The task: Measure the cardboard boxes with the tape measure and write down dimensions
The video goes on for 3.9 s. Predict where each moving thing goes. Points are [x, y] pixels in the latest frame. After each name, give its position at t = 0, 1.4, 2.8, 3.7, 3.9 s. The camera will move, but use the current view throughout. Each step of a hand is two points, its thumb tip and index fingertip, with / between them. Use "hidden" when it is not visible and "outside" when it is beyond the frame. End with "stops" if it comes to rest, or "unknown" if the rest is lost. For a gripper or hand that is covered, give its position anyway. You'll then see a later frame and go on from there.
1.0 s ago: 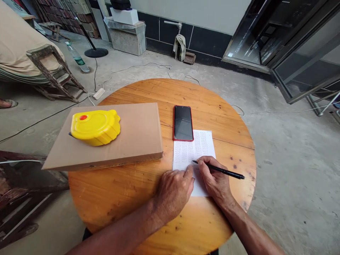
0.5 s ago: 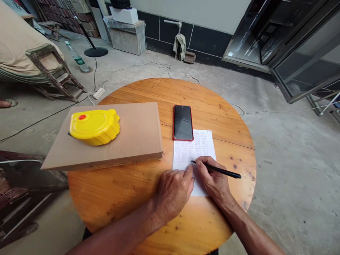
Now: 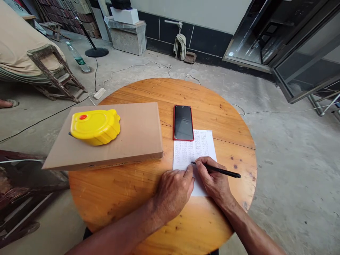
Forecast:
black pen: [216, 169] [225, 168] [229, 168] [194, 202] [194, 202]
left hand: [191, 178]/[193, 167] [190, 179]/[193, 167] [190, 179]/[193, 168] [158, 231]/[165, 220] [64, 215]/[81, 192]
right hand: [198, 162]/[196, 166] [204, 160]/[202, 165] [206, 158]/[204, 159] [212, 162]/[202, 151] [153, 155]/[149, 136]

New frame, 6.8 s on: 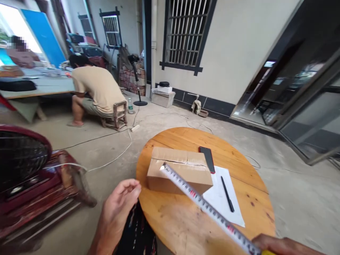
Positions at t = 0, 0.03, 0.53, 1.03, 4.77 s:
left hand: [137, 187]/[137, 184] [139, 185]/[137, 179] [156, 170]/[147, 155] [155, 170]/[153, 157] [152, 179]/[143, 163]

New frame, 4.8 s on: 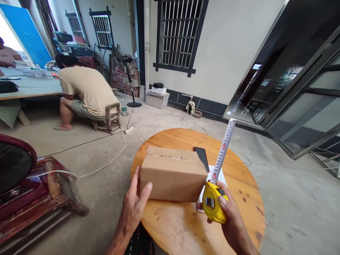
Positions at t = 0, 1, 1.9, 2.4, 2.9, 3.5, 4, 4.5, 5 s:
black pen: [223, 188] [223, 188] [223, 188] [223, 188] [223, 188] [223, 188] [226, 186] [246, 189] [259, 189]
yellow tape measure: [215, 203] [185, 224] [184, 229] [180, 234] [169, 188] [162, 157] [165, 154] stops
brown cardboard box: [173, 175] [167, 166] [170, 168] [169, 168] [168, 163] stops
left hand: [148, 181]/[138, 166] [148, 179]/[146, 166] [149, 175]/[149, 163] [147, 174]/[144, 158] [140, 171]/[139, 165] [155, 179]/[154, 168] [190, 189]/[196, 178] [219, 213]/[215, 217] [211, 204]/[214, 206]
right hand: [218, 191]/[210, 180] [184, 196]/[171, 212] [188, 197]/[170, 222] [180, 219]/[172, 220] unknown

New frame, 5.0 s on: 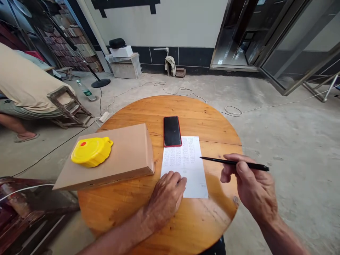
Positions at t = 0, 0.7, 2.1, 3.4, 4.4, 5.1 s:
black pen: [235, 163] [210, 169] [205, 168] [206, 167] stops
left hand: [180, 187]/[186, 187] [186, 180]/[187, 169] stops
right hand: [237, 163]/[227, 160] [194, 164]/[190, 164] [191, 164]/[189, 167] [192, 163]/[189, 166] stops

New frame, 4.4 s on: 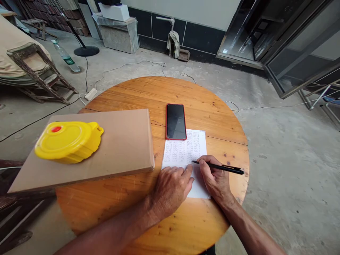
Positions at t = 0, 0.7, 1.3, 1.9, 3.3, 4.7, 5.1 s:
black pen: [218, 167] [217, 167] [218, 167] [218, 168] [219, 167] [196, 155] [195, 156]
left hand: [190, 178]/[192, 167] [190, 178]/[192, 167] [190, 178]/[192, 168] [190, 178]/[192, 167] [190, 178]/[193, 167] [189, 185]/[191, 176] [171, 212]/[177, 200]
right hand: [202, 161]/[198, 164] [201, 161]/[197, 164] [201, 162]/[197, 165] [202, 161]/[198, 164] [203, 161]/[199, 164] [201, 152]/[191, 143] [223, 172]/[212, 163]

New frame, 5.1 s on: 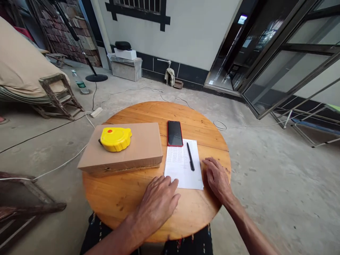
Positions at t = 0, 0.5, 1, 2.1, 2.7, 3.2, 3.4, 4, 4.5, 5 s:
yellow tape measure: [115, 139] [115, 139] [173, 125] [177, 158] [172, 245] [172, 205] [172, 190] [173, 146] [179, 140] [179, 143]
brown cardboard box: [124, 149] [124, 149] [126, 153] [127, 157] [119, 165] [119, 165] [119, 165] [130, 162] stops
left hand: [175, 193]/[179, 186] [77, 172]/[76, 157] [86, 170]/[87, 154] [98, 184]/[87, 171] [150, 241]/[148, 238] [43, 254]/outside [28, 240]/[52, 240] [79, 164]/[69, 148] [80, 163]/[79, 146] [80, 162]/[83, 146]
right hand: [211, 168]/[203, 162] [140, 153]/[139, 136] [165, 129]/[167, 120] [177, 160]/[172, 150] outside/[157, 221] unknown

